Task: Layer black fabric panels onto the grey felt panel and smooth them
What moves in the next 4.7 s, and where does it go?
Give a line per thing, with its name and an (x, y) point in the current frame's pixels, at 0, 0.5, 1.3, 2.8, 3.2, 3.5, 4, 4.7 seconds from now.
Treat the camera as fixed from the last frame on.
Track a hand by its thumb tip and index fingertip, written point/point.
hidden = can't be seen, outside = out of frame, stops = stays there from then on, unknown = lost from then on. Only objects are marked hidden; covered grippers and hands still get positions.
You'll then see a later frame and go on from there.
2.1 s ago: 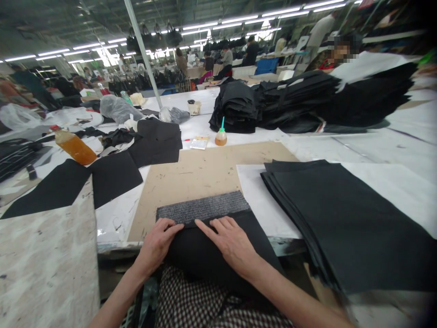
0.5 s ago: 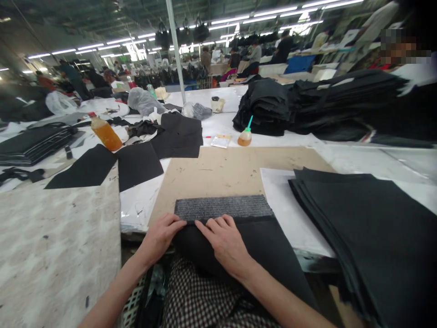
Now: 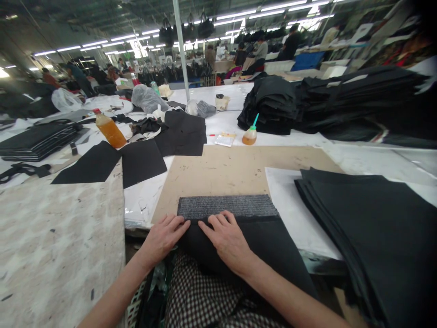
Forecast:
black fabric panel: (242, 255) (242, 254) (247, 248) (245, 261) (245, 264) (250, 263) (260, 268) (251, 264)
left hand: (180, 232)/(191, 222) (180, 233)/(189, 222) (194, 231)/(198, 222) (199, 243)/(204, 245) (197, 244)/(202, 246) (217, 249)/(225, 235) (242, 247)/(251, 242) (192, 231)/(204, 225)
right hand: (209, 231)/(199, 223) (203, 233)/(192, 221) (214, 237)/(205, 224) (292, 265)/(286, 268) (294, 269)/(287, 272) (290, 267)/(276, 262) (290, 270)/(281, 261) (312, 288)/(293, 273)

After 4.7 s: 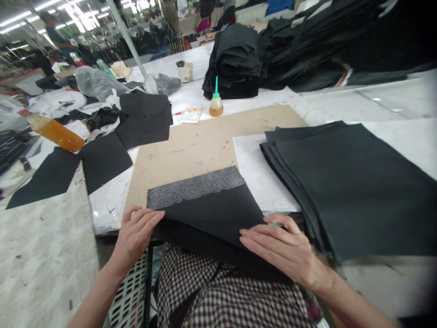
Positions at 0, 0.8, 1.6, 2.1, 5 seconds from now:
black fabric panel: (208, 241) (231, 239) (239, 232) (237, 213) hidden
left hand: (155, 222)/(166, 213) (190, 274)/(207, 259) (268, 311)/(287, 298) (258, 243)/(275, 235) (248, 302)/(249, 248)
right hand: (261, 249)/(242, 241) (261, 208)/(260, 216) (274, 186)/(277, 187) (268, 169)/(259, 160) unknown

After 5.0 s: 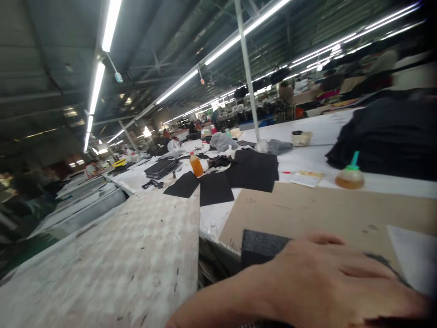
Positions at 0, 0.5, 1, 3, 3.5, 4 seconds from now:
black fabric panel: hidden hidden outside (173, 215) (167, 246) (167, 246)

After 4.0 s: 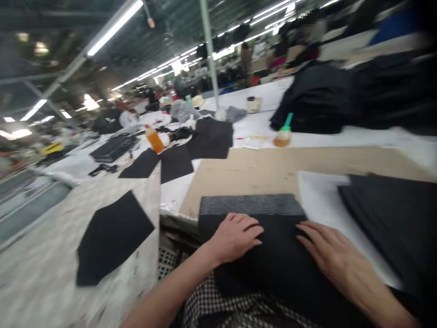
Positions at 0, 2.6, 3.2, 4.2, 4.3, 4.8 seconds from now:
black fabric panel: (273, 260) (303, 239) (286, 250) (269, 252) (272, 252) (262, 248)
right hand: (302, 241)/(294, 230) (306, 227)/(304, 210) (310, 214)/(301, 217) (305, 231)/(291, 214) (304, 233)/(287, 212) (294, 233)/(276, 213)

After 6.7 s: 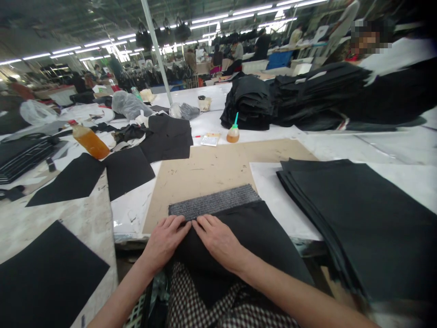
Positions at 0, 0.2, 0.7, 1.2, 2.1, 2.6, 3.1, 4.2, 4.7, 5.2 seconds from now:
black fabric panel: (236, 246) (236, 248) (239, 248) (241, 245) (240, 250) (319, 233) (365, 226) (380, 223) stops
black fabric panel: hidden hidden hidden hidden hidden (210, 239) (253, 243) (254, 248) (257, 244) (246, 242)
left hand: (182, 233)/(191, 222) (176, 228)/(182, 222) (171, 239)/(181, 227) (178, 235)/(187, 225) (196, 236)/(193, 237) (207, 213)/(202, 203) (248, 209)/(248, 207) (254, 216)/(259, 209) (243, 216)/(239, 200) (192, 216)/(184, 204)
right hand: (202, 231)/(195, 222) (200, 232)/(190, 221) (199, 234)/(187, 223) (201, 234)/(193, 224) (244, 218)/(236, 206) (374, 181)/(366, 185) outside/(436, 202) (262, 212)/(265, 206) (259, 213)/(258, 208) (263, 211)/(261, 209)

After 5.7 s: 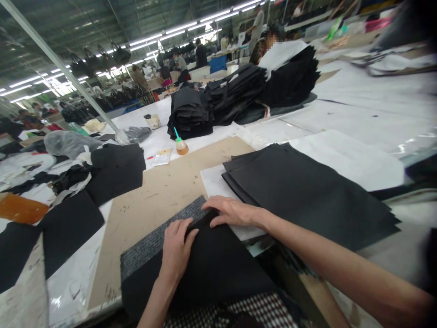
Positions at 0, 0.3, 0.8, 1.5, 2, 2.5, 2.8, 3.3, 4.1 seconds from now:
black fabric panel: (198, 264) (200, 264) (201, 265) (198, 269) (192, 275) (187, 275) (187, 273) (188, 274) (188, 278)
left hand: (193, 230)/(193, 220) (190, 228)/(194, 222) (189, 232)/(198, 223) (190, 234)/(196, 224) (164, 251)/(172, 242) (164, 256)/(172, 241) (142, 271)/(152, 256) (137, 279)/(148, 261) (121, 294)/(131, 276)
right hand: (209, 224)/(202, 212) (208, 213)/(205, 216) (212, 216)/(208, 219) (215, 216)/(210, 217) (201, 237)/(186, 229) (182, 250)/(173, 241) (181, 253)/(164, 246) (161, 265)/(151, 257) (152, 274)/(135, 269)

